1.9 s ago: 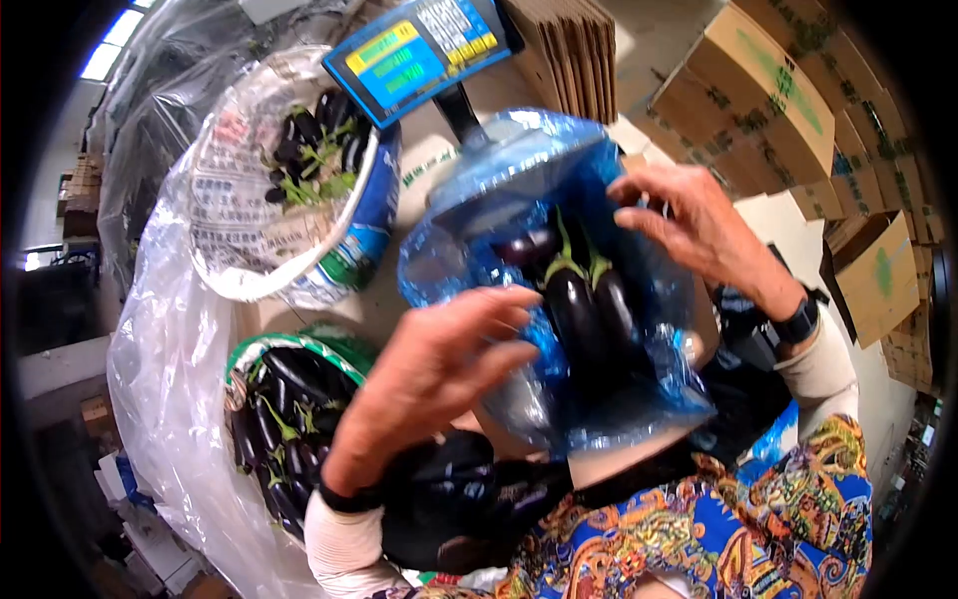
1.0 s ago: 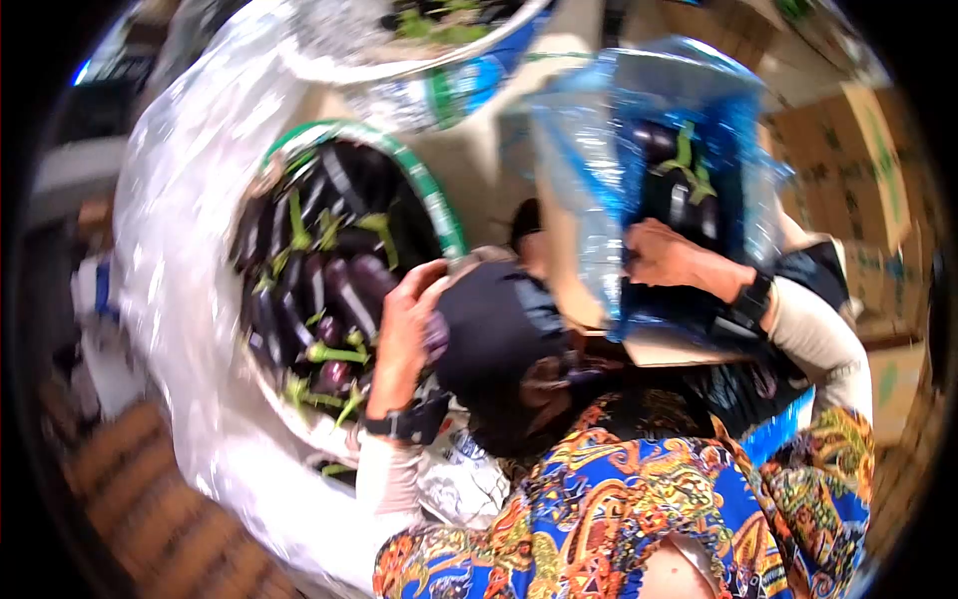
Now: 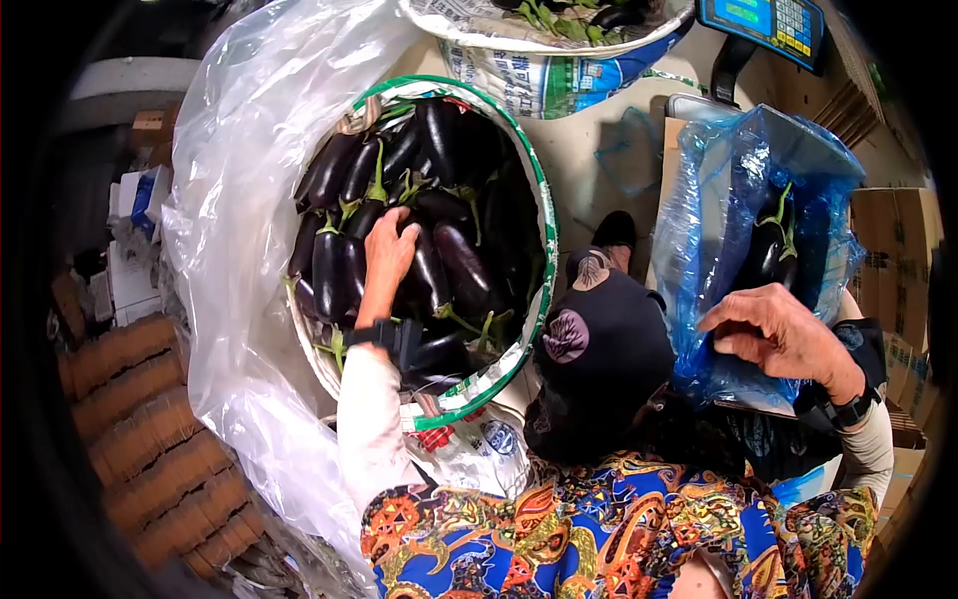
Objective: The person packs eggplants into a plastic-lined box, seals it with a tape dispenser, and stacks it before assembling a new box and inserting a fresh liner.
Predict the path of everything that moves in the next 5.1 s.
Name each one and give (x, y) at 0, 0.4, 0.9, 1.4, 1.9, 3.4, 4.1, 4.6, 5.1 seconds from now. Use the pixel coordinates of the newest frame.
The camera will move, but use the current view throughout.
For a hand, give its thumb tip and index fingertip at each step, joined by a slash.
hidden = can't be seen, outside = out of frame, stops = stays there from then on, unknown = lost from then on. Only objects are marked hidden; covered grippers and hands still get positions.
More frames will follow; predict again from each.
plump purple eggplant: hidden (400, 215) (385, 161) (366, 218) (469, 173) (474, 186) stops
small dark eggplant: hidden hidden hidden hidden hidden (356, 255) (367, 76) hidden hidden
long purple eggplant: hidden hidden hidden hidden hidden hidden hidden (347, 239) (399, 194)
left hand: (412, 227)/(405, 210) (422, 220)/(437, 192) (380, 197)/(375, 190) (340, 251)/(383, 229) (435, 201)/(479, 189) (370, 266)/(340, 257) (343, 145)/(366, 117) (362, 199)/(337, 208) (382, 251)/(399, 255)
right hand: (726, 346)/(716, 332) (771, 301)/(761, 285) (772, 306)/(764, 289) (775, 307)/(765, 290) (769, 309)/(763, 286) (772, 286)/(764, 276) stops

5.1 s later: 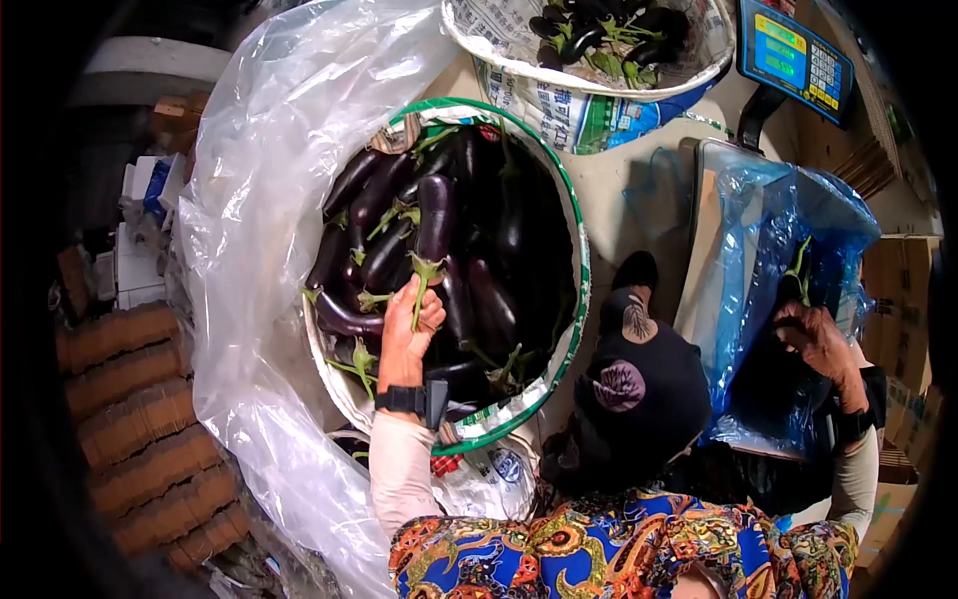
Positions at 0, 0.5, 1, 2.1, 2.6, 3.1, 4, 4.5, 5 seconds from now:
long purple eggplant: (434, 219) (631, 212) (843, 285) (733, 314) (715, 326) (721, 318) (723, 327) (790, 361) (788, 353)
long glossy black eggplant: (784, 327) (784, 327) (784, 327) (784, 327) (784, 327) (784, 327) (784, 327) (784, 327) (747, 322)
left hand: (413, 274)/(429, 280) (547, 295)/(550, 296) (861, 177)/(805, 139) (763, 285)/(752, 242) (736, 293)/(749, 256) (751, 259)/(767, 239) (753, 245)/(767, 235) (754, 246)/(766, 238) (773, 299)/(768, 258)
right hand: (786, 330)/(782, 327) (835, 300)/(854, 246) (882, 319)/(863, 275) (771, 336)/(777, 310) (768, 342)/(773, 290) (741, 371)/(746, 361) (734, 276)/(741, 277) (824, 320)/(812, 323) (821, 329)/(813, 301)

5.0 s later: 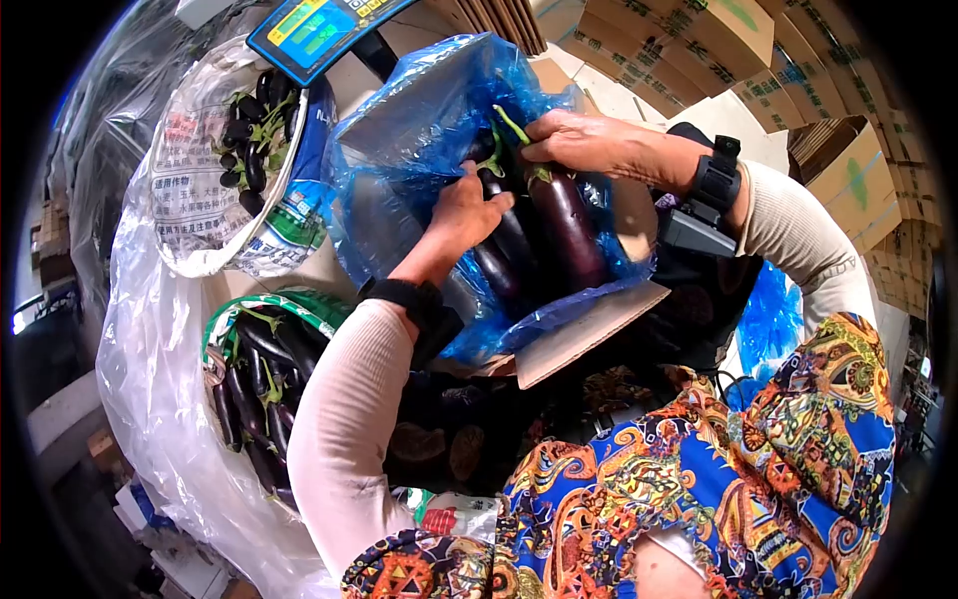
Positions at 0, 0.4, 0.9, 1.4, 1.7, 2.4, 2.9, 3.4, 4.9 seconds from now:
long purple eggplant: (566, 222) (566, 224) (526, 232) (525, 230) (523, 230) (521, 229) (525, 231) (521, 222) (521, 222)
long glossy black eggplant: (506, 240) (504, 244) (482, 254) (489, 260) (490, 263) (487, 265) (488, 260) (484, 259) (479, 248)
left hand: (509, 194)/(476, 166) (507, 188)/(481, 148) (467, 206)/(434, 169) (488, 208)/(444, 187) (486, 224)/(438, 203) (487, 224)/(447, 196) (476, 221)/(443, 191) (391, 196)/(379, 161) (356, 180)/(341, 162)
right hand: (563, 168)/(525, 159) (531, 155)/(522, 154) (485, 166)/(484, 160) (484, 164)/(487, 157) (483, 171)/(486, 163) (482, 164)/(478, 152) (475, 163)/(477, 138) (474, 238)/(441, 249) (544, 128)/(549, 126)

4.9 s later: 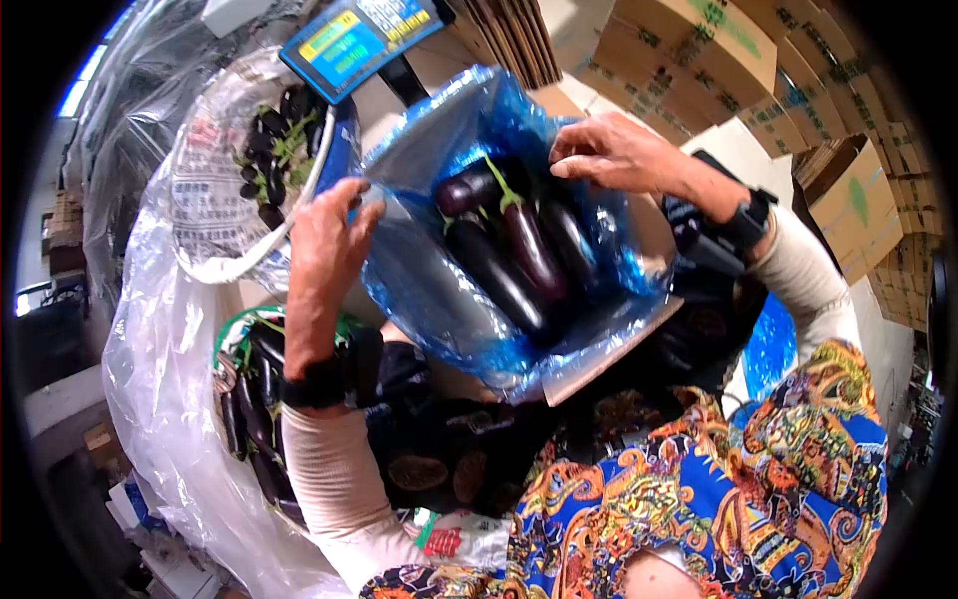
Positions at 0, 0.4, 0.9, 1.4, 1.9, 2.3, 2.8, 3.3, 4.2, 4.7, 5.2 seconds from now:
blue plastic liner bag: (506, 237) (496, 233) (490, 231) (481, 224) (487, 240) (494, 228) (529, 277) (519, 268) (507, 237) (502, 226) (506, 236)
left hand: (379, 205)/(364, 187) (355, 227)/(331, 197) (367, 236)/(343, 193) (374, 214)/(366, 189) (339, 203)/(348, 193) (359, 189)/(365, 185) (465, 371)/(461, 309) (463, 369)/(461, 358) (529, 308)/(533, 239) (535, 287)/(537, 285) (538, 291)/(528, 272)
right hand: (555, 164)/(560, 161) (596, 91)/(595, 96) (572, 91)/(569, 97) (552, 111)/(547, 95) (527, 122)/(537, 92) (528, 80)/(523, 82) (662, 262)/(665, 259) (616, 266)/(619, 255) (571, 281)/(568, 279) (580, 279)/(553, 267) (562, 266)/(542, 263)

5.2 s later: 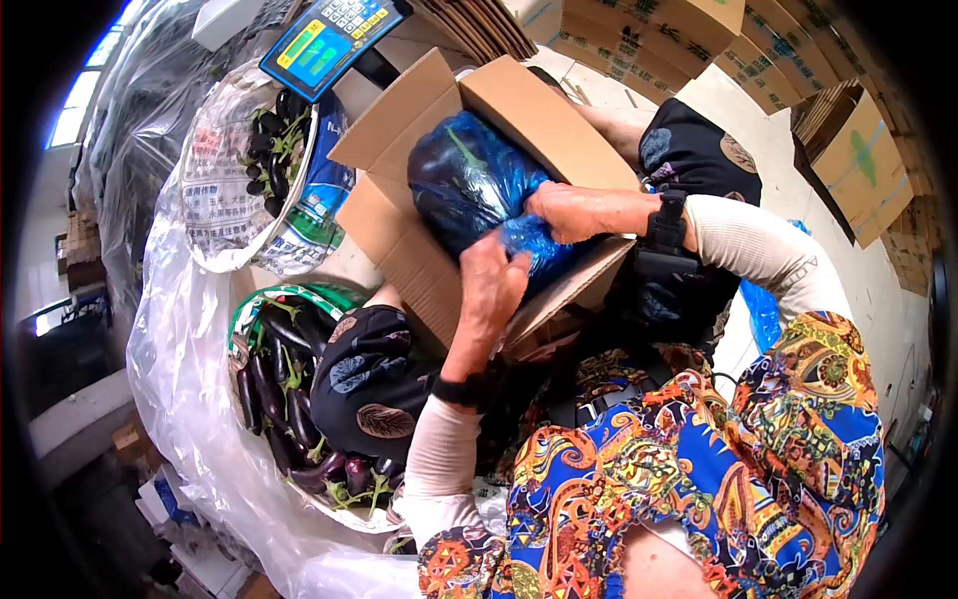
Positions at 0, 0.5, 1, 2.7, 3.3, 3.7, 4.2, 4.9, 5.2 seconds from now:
cardboard box: (482, 202) (482, 202) (482, 202) (482, 202) (482, 205) (489, 210) (486, 205) (471, 216) (468, 219)
blue plastic liner bag: (491, 202) (489, 207) (488, 206) (482, 201) (478, 202) (473, 214) stops
left hand: (528, 256)/(517, 237) (495, 218)/(489, 205) (487, 269)/(488, 258) (497, 236)/(498, 235) (387, 179)/(365, 134) (388, 151)/(386, 133) (498, 235)/(435, 168) (490, 240)/(433, 166) (374, 230)/(367, 227)
right hand: (556, 229)/(536, 228) (548, 220)/(533, 180) (557, 186)/(538, 185) (582, 229)/(568, 222) (528, 248)/(523, 236) (605, 302)/(595, 288) (540, 236)/(525, 201) (523, 223)/(496, 189) (515, 212)/(524, 150)

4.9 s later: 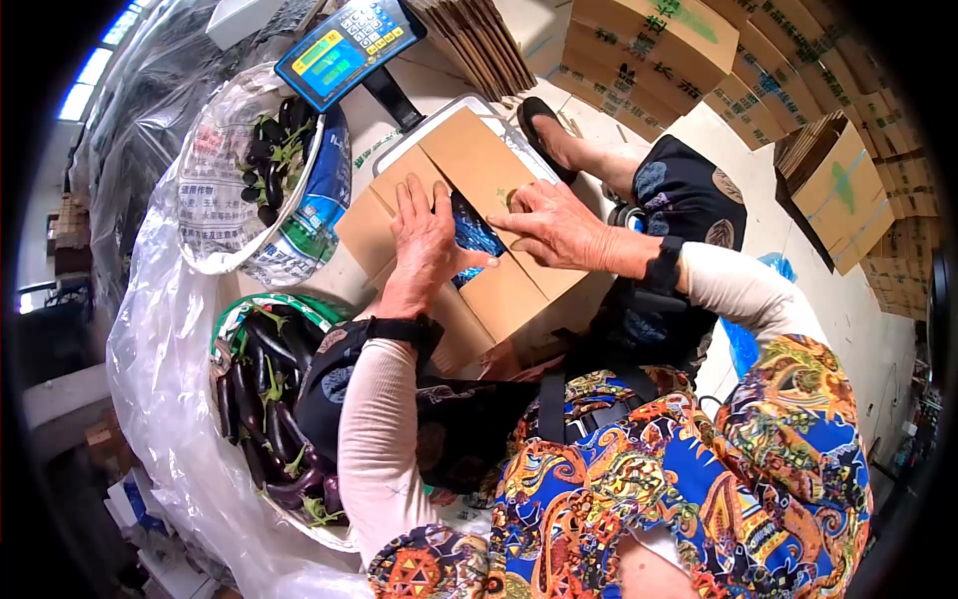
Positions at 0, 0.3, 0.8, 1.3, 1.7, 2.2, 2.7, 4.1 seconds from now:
cardboard box: (472, 232) (465, 237) (480, 221) (468, 188) (459, 179) (473, 185) (495, 194) (485, 191)
yellow and blue tape dispenser: (632, 219) (632, 219) (632, 219) (632, 219) (632, 219) (632, 219) (677, 227) (454, 130)
left hand: (485, 260)/(434, 183) (370, 242)/(362, 240) (463, 233)/(418, 210) (455, 186)/(407, 158) (451, 168)/(417, 137) (463, 130)/(433, 96) (465, 109)/(442, 83) (450, 107)/(438, 80)
right hand: (519, 243)/(496, 209) (513, 232)/(523, 174) (510, 224)/(524, 176) (492, 184)/(513, 151) (484, 178)/(499, 166) (508, 168)/(523, 145) (668, 208)/(670, 185) (492, 167)/(475, 105)

